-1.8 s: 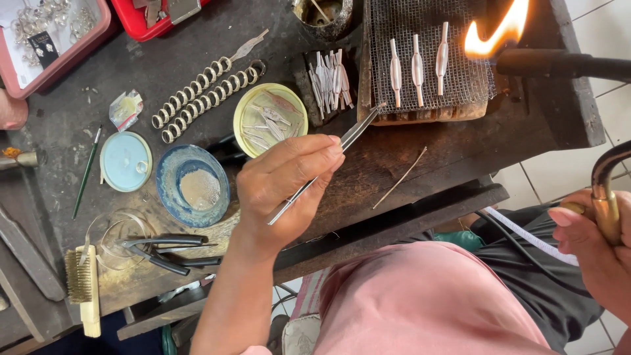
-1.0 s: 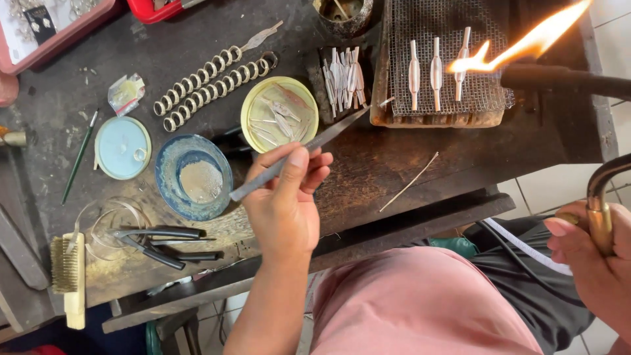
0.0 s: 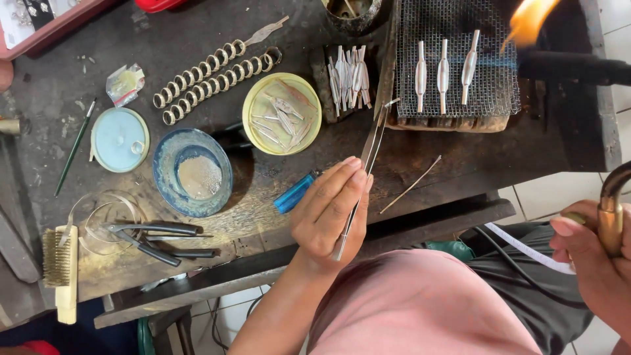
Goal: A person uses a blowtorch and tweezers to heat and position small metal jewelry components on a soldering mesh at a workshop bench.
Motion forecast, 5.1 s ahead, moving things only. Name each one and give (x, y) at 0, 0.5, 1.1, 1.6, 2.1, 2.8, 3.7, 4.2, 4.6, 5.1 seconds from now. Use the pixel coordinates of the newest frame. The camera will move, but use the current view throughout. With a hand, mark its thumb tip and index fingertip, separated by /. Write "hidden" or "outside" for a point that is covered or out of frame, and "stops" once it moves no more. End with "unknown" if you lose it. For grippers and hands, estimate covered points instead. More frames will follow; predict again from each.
metal tweezers: (362, 180) (351, 177) (335, 157) (331, 157) (328, 161) (333, 161) (329, 146) (298, 162) (316, 169) (328, 152)
gooseneck blowtorch: (612, 183) (607, 184) (630, 189) outside (627, 193) (628, 197) (627, 198) (627, 177) (599, 155) (604, 161)
tiny solder piece: (392, 102) (391, 102) (399, 99) (386, 98) (386, 100) (386, 100) (392, 95) (384, 119) (383, 146) (391, 126)
left hand: (369, 178)/(363, 175) (361, 171)/(355, 169) (335, 149)/(338, 155) (333, 148)/(333, 156) (340, 159)/(329, 146) (345, 156)/(335, 146) (326, 147)/(325, 143) (306, 155)/(311, 153) (334, 162)/(333, 163) (348, 144)/(346, 146)
right hand: (562, 218)/(559, 246) (559, 221)/(557, 235) (577, 229)/(572, 244) (580, 228)/(570, 254) (572, 225)/(567, 259) (573, 227)/(569, 252) (572, 226)/(569, 263) (580, 222)/(575, 238) (590, 209)/(609, 201) (581, 214)/(598, 211)

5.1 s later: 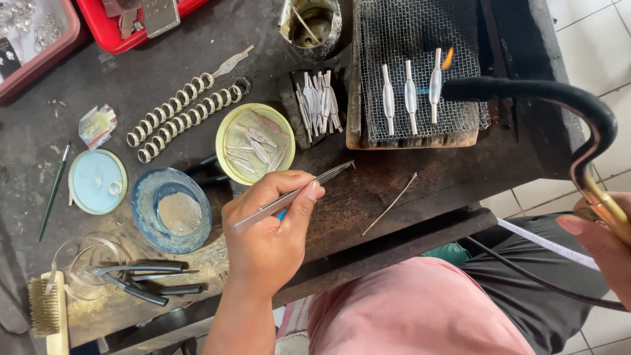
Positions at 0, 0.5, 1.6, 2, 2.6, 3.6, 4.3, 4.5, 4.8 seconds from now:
metal tweezers: (293, 195) (274, 125) (309, 123) (281, 41) (276, 26) (290, 113) (298, 116) stops
gooseneck blowtorch: (579, 166) (565, 172) (556, 170) (562, 165) (573, 167) (578, 181) (579, 180) (568, 181) (573, 187)
tiny solder piece: (353, 165) (358, 62) (383, 70) (317, 0) hidden (366, 70) (372, 76) stops
left hand: (312, 186)/(311, 186) (287, 121)/(279, 113) (321, 117)/(321, 112) (292, 25)/(297, 29) (291, 10)/(290, 16) (295, 111)/(297, 108) (304, 114)/(304, 112) stops
right hand: (562, 220)/(579, 215) (554, 220)/(563, 216) (538, 219)/(543, 214) (538, 212)/(545, 214) (549, 215)/(551, 212) (559, 232)/(571, 226) (556, 228)/(567, 223) (550, 233)/(562, 229) (554, 236)/(567, 231)

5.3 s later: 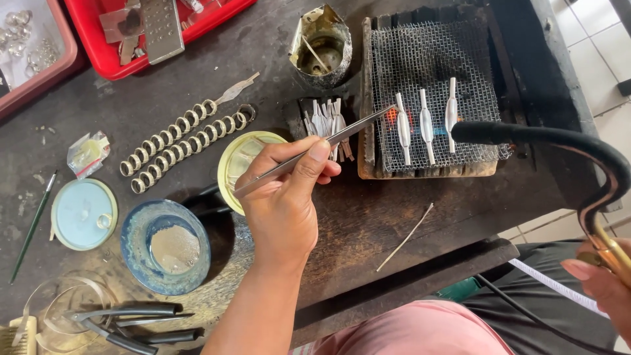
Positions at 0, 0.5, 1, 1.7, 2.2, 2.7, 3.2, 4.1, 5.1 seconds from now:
gooseneck blowtorch: (586, 211) (588, 212) (582, 219) (566, 219) (572, 213) (570, 197) (576, 199) (570, 204) (575, 202)
right hand: (576, 267)/(582, 256) (571, 261)/(580, 254) (575, 273)/(578, 262) (555, 271)/(567, 260) (563, 268)/(572, 260) (559, 251)/(563, 252) (561, 250)/(568, 253) (558, 259)/(568, 250) (558, 250)/(566, 251)

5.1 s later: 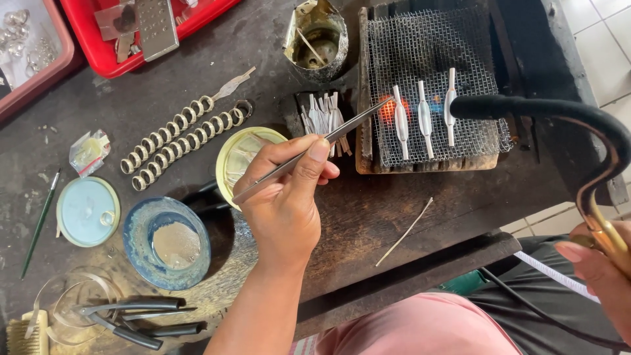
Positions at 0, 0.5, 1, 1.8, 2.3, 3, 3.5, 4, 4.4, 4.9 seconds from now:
metal tweezers: (314, 149) (316, 149) (318, 150) (298, 161) (302, 175) (305, 167) (316, 145) (320, 143) (322, 143) (313, 141)
gooseneck blowtorch: (583, 194) (580, 199) (585, 199) (598, 194) outside (607, 206) (623, 203) (582, 200) (582, 201) (589, 198)
tiny solder piece: (393, 99) (394, 101) (395, 102) (382, 103) (393, 117) (391, 111) (394, 102) (396, 103) (396, 104) (389, 94)
left hand: (320, 148)/(319, 145) (325, 148)/(323, 143) (328, 148)/(325, 143) (306, 160)/(301, 155) (315, 172)/(309, 170) (317, 165)/(313, 163) (326, 144)/(326, 145) (329, 141)/(328, 140) (331, 139)/(332, 142) (320, 142)/(320, 137)
right hand: (565, 244)/(573, 245) (562, 248)/(573, 243) (566, 251)/(575, 253) (573, 245)/(581, 247) (605, 274)/(618, 281) (577, 258)/(587, 259) (581, 247)/(582, 243) (563, 244)/(571, 239) (563, 251)/(570, 240) (566, 242)/(574, 238)

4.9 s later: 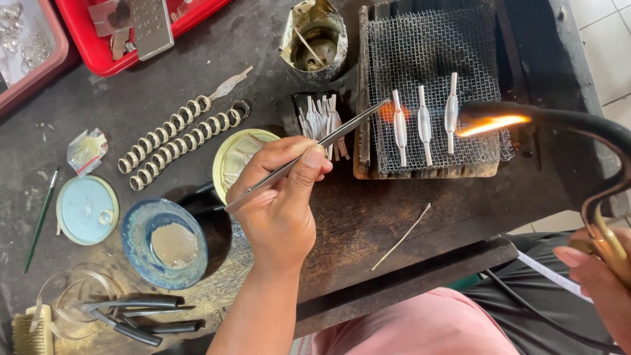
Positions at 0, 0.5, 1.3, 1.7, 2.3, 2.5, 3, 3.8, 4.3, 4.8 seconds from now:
metal tweezers: (308, 154) (279, 179) (212, 259) (259, 304) (307, 294) (299, 327) (329, 324) (340, 322) (335, 320) (330, 316)
gooseneck blowtorch: (591, 206) (582, 216) outside (593, 230) (610, 234) (578, 97) (620, 130) outside (595, 150) hidden
tiny solder piece: (388, 101) (374, 106) (335, 127) (338, 226) (382, 234) stops
left hand: (315, 155)/(315, 149) (288, 176)/(287, 175) (210, 261)/(230, 258) (266, 301)/(267, 302) (320, 291)/(312, 286) (309, 323)/(297, 318) (339, 325)/(324, 325) (355, 321)/(345, 312) (345, 323)/(334, 316) (341, 317)/(329, 312)
right hand: (565, 250)/(573, 246) (563, 273)/(570, 275) (585, 293)/(578, 289) (565, 289)/(563, 289) (579, 289)/(576, 287) (590, 269)/(584, 274) (537, 229)/(542, 224) outside/(628, 247) (535, 218)/(533, 246) (485, 245)/(483, 239)

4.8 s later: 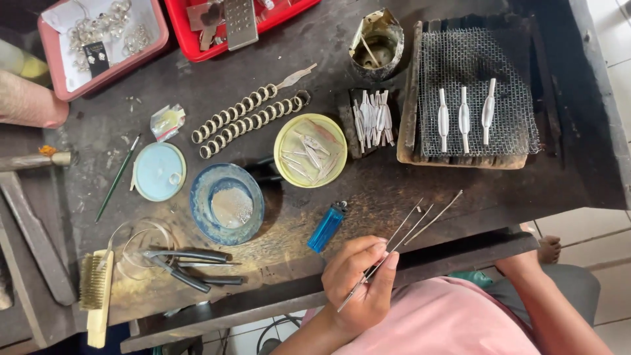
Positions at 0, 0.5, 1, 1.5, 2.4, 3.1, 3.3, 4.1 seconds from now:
metal tweezers: (384, 256) (436, 271) (462, 281) (624, 200) (607, 160) (616, 179) (620, 176) (591, 188)
silver ring blank strip: (488, 111) (488, 111) (488, 111) (488, 111) (488, 111) (501, 121) (503, 118) (492, 113)
left hand: (393, 258)/(383, 252) (444, 280)/(449, 266) (452, 298)/(457, 271) (415, 255)/(413, 247) (414, 247)/(411, 240) stops
right hand: (507, 250)/(506, 244) (513, 310)/(497, 259) (475, 268)/(466, 238) (588, 183)/(603, 180) (594, 145)/(612, 150) (592, 166)/(609, 168) (599, 166)/(622, 165) (568, 180)/(584, 181)

